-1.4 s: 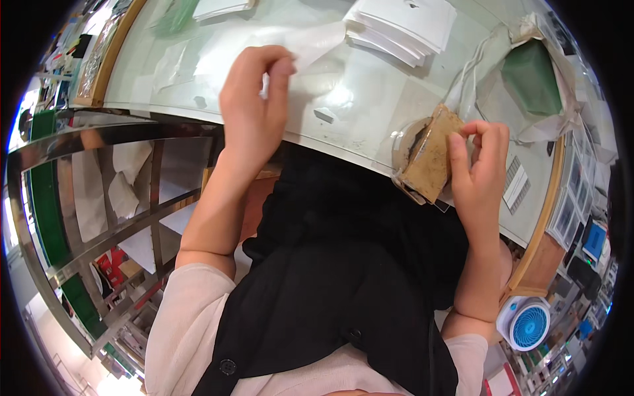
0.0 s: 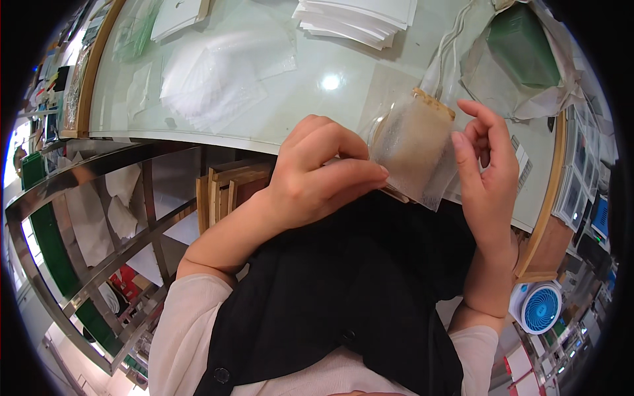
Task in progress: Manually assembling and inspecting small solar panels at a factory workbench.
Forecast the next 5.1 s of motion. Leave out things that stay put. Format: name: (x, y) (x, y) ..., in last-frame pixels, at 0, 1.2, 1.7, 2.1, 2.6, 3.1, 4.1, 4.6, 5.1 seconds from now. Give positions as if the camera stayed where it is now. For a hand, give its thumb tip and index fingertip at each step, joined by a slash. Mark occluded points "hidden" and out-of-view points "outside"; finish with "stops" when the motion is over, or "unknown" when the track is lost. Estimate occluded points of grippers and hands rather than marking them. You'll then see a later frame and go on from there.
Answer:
striped solar cell sheet: (521, 158) (521, 158) (496, 191) (492, 213) (402, 211) (419, 156) (418, 151) stops
left hand: (375, 183)/(377, 173) (346, 166)/(349, 137) (341, 167)/(345, 142) (386, 218)/(426, 179) (371, 179)/(418, 171) (346, 145)/(352, 143) (377, 165)/(368, 156) (379, 166)/(370, 157) (345, 158)/(343, 155)
right hand: (461, 138)/(463, 109) (503, 188)/(525, 162) (489, 217)/(503, 185) (491, 230)/(505, 191) (460, 188)/(469, 131) (463, 131)/(458, 92) (465, 131)/(459, 109) (466, 132)/(459, 111) (500, 95)/(488, 70)

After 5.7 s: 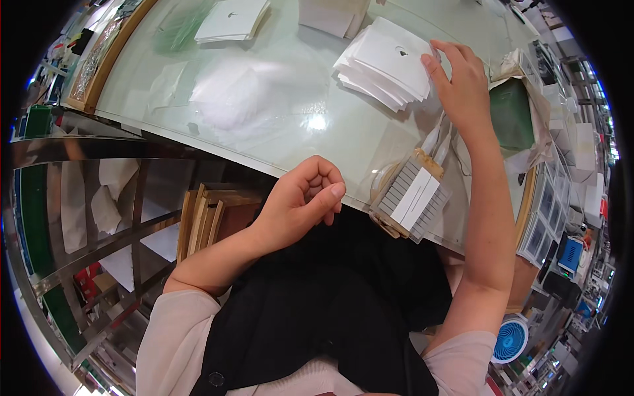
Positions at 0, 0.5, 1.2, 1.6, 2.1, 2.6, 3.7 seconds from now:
white backing sheet with hole: (395, 56) (424, 73) (419, 222) (414, 196) (412, 196) (428, 218) (416, 207)
left hand: (342, 187)/(340, 189) (331, 187)/(331, 157) (361, 240)/(365, 220) (370, 210)/(363, 181) (362, 208)/(374, 199) (367, 218)/(378, 210) (363, 223)/(373, 199)
right hand: (428, 58)/(437, 44) (491, 107)/(496, 96) (473, 230)/(471, 217) (456, 187)/(456, 168) (455, 193)/(453, 184) (466, 212)/(468, 199) (477, 198)/(457, 196)

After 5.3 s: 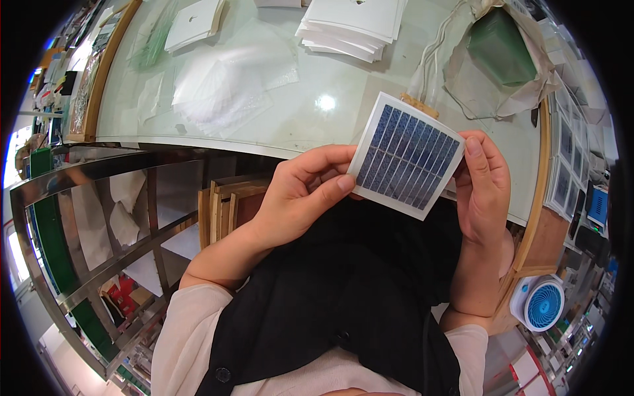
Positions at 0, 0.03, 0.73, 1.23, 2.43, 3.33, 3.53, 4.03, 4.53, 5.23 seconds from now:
striped solar cell sheet: (407, 157) (406, 157) (406, 161) (408, 161) (410, 157) (401, 164) (402, 163) (427, 188) (574, 221) (566, 199)
white backing sheet with hole: (407, 157) (406, 157) (406, 161) (406, 161) (410, 157) (401, 164) (402, 163) (427, 188) (574, 221) (566, 199)
left hand: (349, 181)/(365, 151) (349, 182)/(366, 152) (346, 184)/(360, 150) (347, 187)/(361, 151) (356, 190)/(365, 138) (361, 184)/(356, 128) (362, 183)/(358, 129) (365, 211)/(362, 136) (308, 123)/(300, 92) (295, 123)/(294, 115)
right hand: (475, 140)/(453, 142) (475, 140)/(454, 142) (476, 142)/(458, 132) (471, 156)/(454, 146) (466, 147)/(459, 142) (442, 155)/(450, 127) (442, 154)/(449, 127) (472, 194)/(470, 183) (583, 230)/(582, 226) (571, 198)/(573, 196)

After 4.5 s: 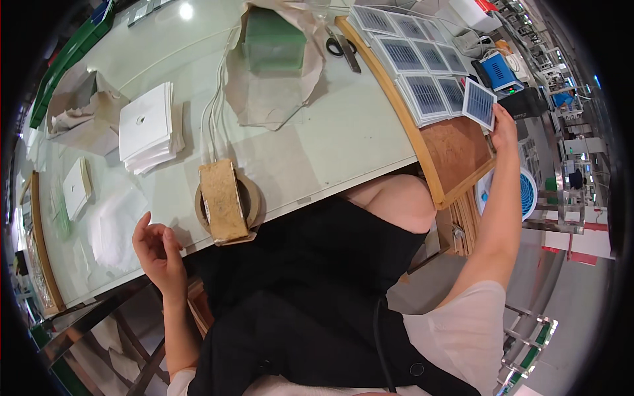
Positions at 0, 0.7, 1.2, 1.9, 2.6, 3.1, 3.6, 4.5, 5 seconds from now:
striped solar cell sheet: (479, 104) (461, 94) (474, 98) hidden hidden hidden hidden hidden hidden
white backing sheet with hole: (479, 104) (461, 94) (474, 98) hidden hidden hidden hidden hidden hidden
left hand: (167, 232)/(148, 215) (165, 234)/(160, 229) (171, 231)/(167, 229) (180, 231)/(174, 228) (190, 241)/(184, 232) (174, 252)/(170, 246) (169, 249)/(167, 241) (170, 244)/(170, 242) (169, 242)/(169, 239)
right hand: (495, 103)/(491, 101) (465, 89)/(466, 85) (480, 94)/(481, 88) (472, 107)/(468, 96) outside outside outside outside (151, 1)/outside

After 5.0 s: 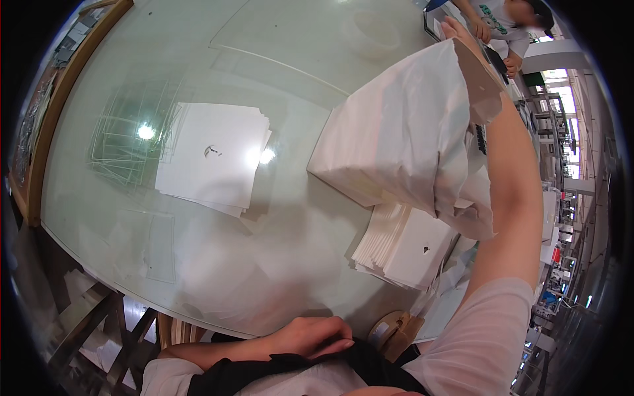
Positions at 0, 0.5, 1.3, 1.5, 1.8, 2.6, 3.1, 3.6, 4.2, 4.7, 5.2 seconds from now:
small stack of solar cells: hidden hidden (482, 141) (476, 160) (478, 165) (470, 171) (470, 261) (460, 307) (457, 328) stops
small stack of solar cells: hidden hidden hidden (468, 112) (468, 112) (468, 112) (468, 112) (468, 112) (468, 112) (458, 141) (448, 165)
left hand: (350, 346)/(347, 340) (351, 348)/(347, 339) (341, 334)/(340, 332) (343, 334)/(340, 331) (342, 329)/(339, 328) (348, 328)/(346, 327) (341, 322)/(340, 322) (345, 320)/(342, 318) (347, 328)/(346, 326) stops
right hand: (444, 25)/(447, 19) (458, 48)/(446, 37) (482, 127)/(481, 117) (474, 150)/(480, 131) (471, 187)/(486, 150) (470, 179)/(474, 146) (469, 265)/(480, 240) (458, 316)/(469, 296) (468, 266)/(491, 236) (408, 102)/(420, 58) (442, 169)/(446, 131)

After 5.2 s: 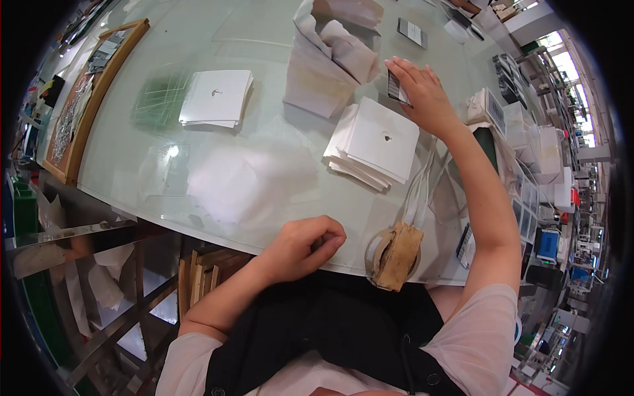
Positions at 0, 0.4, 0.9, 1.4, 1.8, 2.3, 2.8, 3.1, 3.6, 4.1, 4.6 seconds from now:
small stack of solar cells: (398, 86) (412, 98) (467, 249) stops
small stack of solar cells: (412, 33) (412, 33) (412, 33) (412, 33) (412, 33) (412, 33) (403, 58) (401, 58) (403, 70) (404, 76) (431, 125)
right hand: (406, 101)/(390, 64) (428, 113)/(407, 76) (476, 260)/(469, 225) (468, 261)/(476, 225) (459, 206)/(467, 169) (402, 38)/(420, 18) (396, 69)/(406, 41) (391, 72)/(402, 40) (403, 92)/(403, 51) (422, 88)/(404, 60) (455, 140)/(425, 102)

